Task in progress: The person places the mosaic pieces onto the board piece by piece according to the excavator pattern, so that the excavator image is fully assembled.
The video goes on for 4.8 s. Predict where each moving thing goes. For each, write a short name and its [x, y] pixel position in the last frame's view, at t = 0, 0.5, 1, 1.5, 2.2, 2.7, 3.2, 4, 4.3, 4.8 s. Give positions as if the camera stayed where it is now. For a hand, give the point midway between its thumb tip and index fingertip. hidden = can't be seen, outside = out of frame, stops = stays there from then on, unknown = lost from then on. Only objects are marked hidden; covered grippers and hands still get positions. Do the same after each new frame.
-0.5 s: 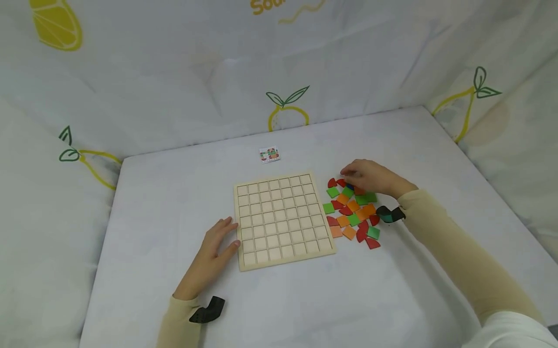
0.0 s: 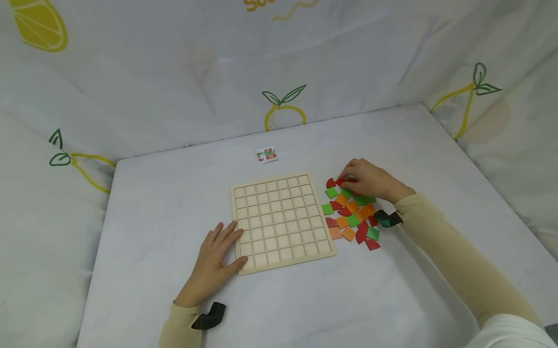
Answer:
red quarter-circle tile: [341, 181] [341, 181] [343, 182] [343, 182] [342, 181] [330, 174] [307, 179] [299, 189] stops
right hand: [348, 185] [348, 184] [350, 184] [351, 180] [351, 178] [339, 172] [315, 176] [304, 186] stops

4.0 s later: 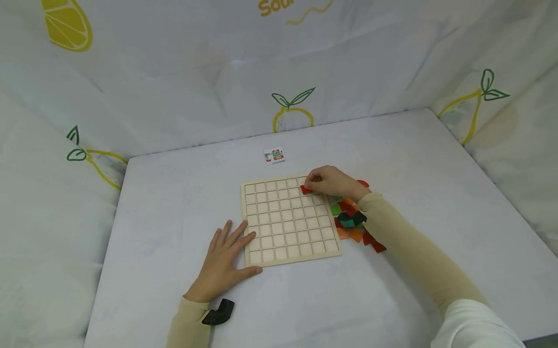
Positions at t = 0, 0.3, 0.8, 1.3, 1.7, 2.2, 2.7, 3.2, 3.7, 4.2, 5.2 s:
orange square tile: [344, 233] [344, 233] [344, 233] [344, 233] [344, 233] [344, 233] [344, 233] [345, 230] [343, 221] [341, 217] [343, 203]
right hand: [312, 186] [312, 186] [312, 188] [325, 175] [351, 176] [359, 199] [351, 234] [351, 234] [349, 225] [346, 219] [349, 208]

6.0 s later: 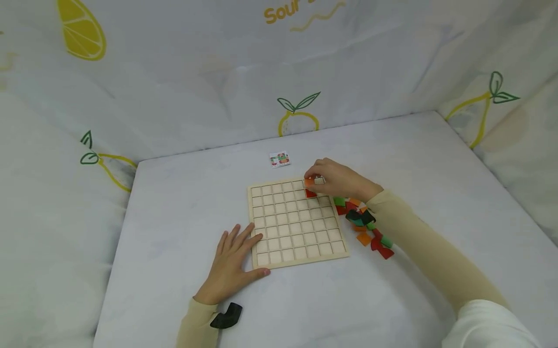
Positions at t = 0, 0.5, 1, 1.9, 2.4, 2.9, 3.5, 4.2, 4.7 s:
orange square tile: [310, 183] [301, 190] [300, 193] stops
red quarter-circle tile: [342, 186] [342, 186] [342, 186] [342, 186] [342, 186] [342, 186] [345, 184] [320, 178] [293, 184]
right hand: [314, 186] [305, 192] [304, 195] [313, 188] [339, 181] [349, 184] [350, 188] [327, 180] [300, 186]

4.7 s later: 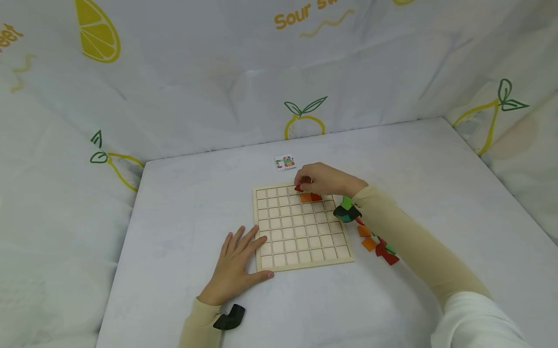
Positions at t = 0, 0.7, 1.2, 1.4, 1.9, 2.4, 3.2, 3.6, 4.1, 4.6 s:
red quarter-circle tile: [299, 188] [295, 199] stops
right hand: [305, 189] [298, 200] [299, 201] [299, 201] [307, 193] [340, 182] [373, 188] [378, 191] [373, 198] [371, 201]

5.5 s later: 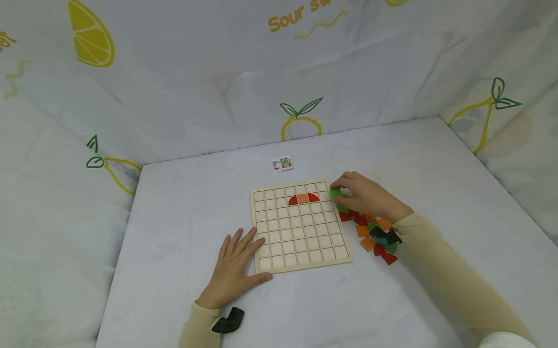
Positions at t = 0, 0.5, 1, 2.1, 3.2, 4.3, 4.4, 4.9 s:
green square tile: [336, 193] [320, 203] [316, 206] stops
green square tile: hidden hidden hidden hidden [344, 200] [349, 190] [349, 190] [329, 199]
right hand: [341, 196] [323, 204] [321, 209] [321, 212] [347, 202] [351, 193] [351, 194] [332, 205]

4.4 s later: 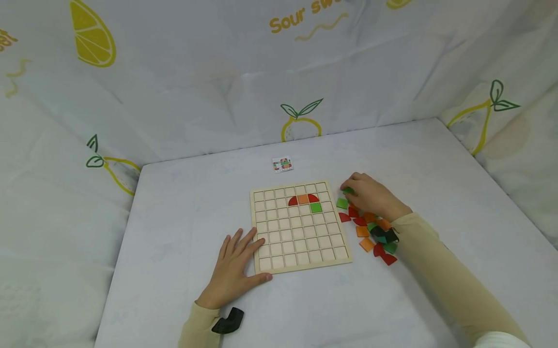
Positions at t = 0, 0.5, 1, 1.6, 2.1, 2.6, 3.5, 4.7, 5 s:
green square tile: [349, 190] [329, 200] [320, 216] [318, 218] [318, 218] [318, 218] [318, 218] hidden hidden
green square tile: [343, 203] [343, 203] [343, 203] [343, 203] [343, 203] [341, 202] [321, 205] [307, 221] [308, 220]
right hand: [350, 195] [332, 205] [323, 220] [322, 224] [335, 207] [344, 205] [324, 210] [310, 225] [310, 225]

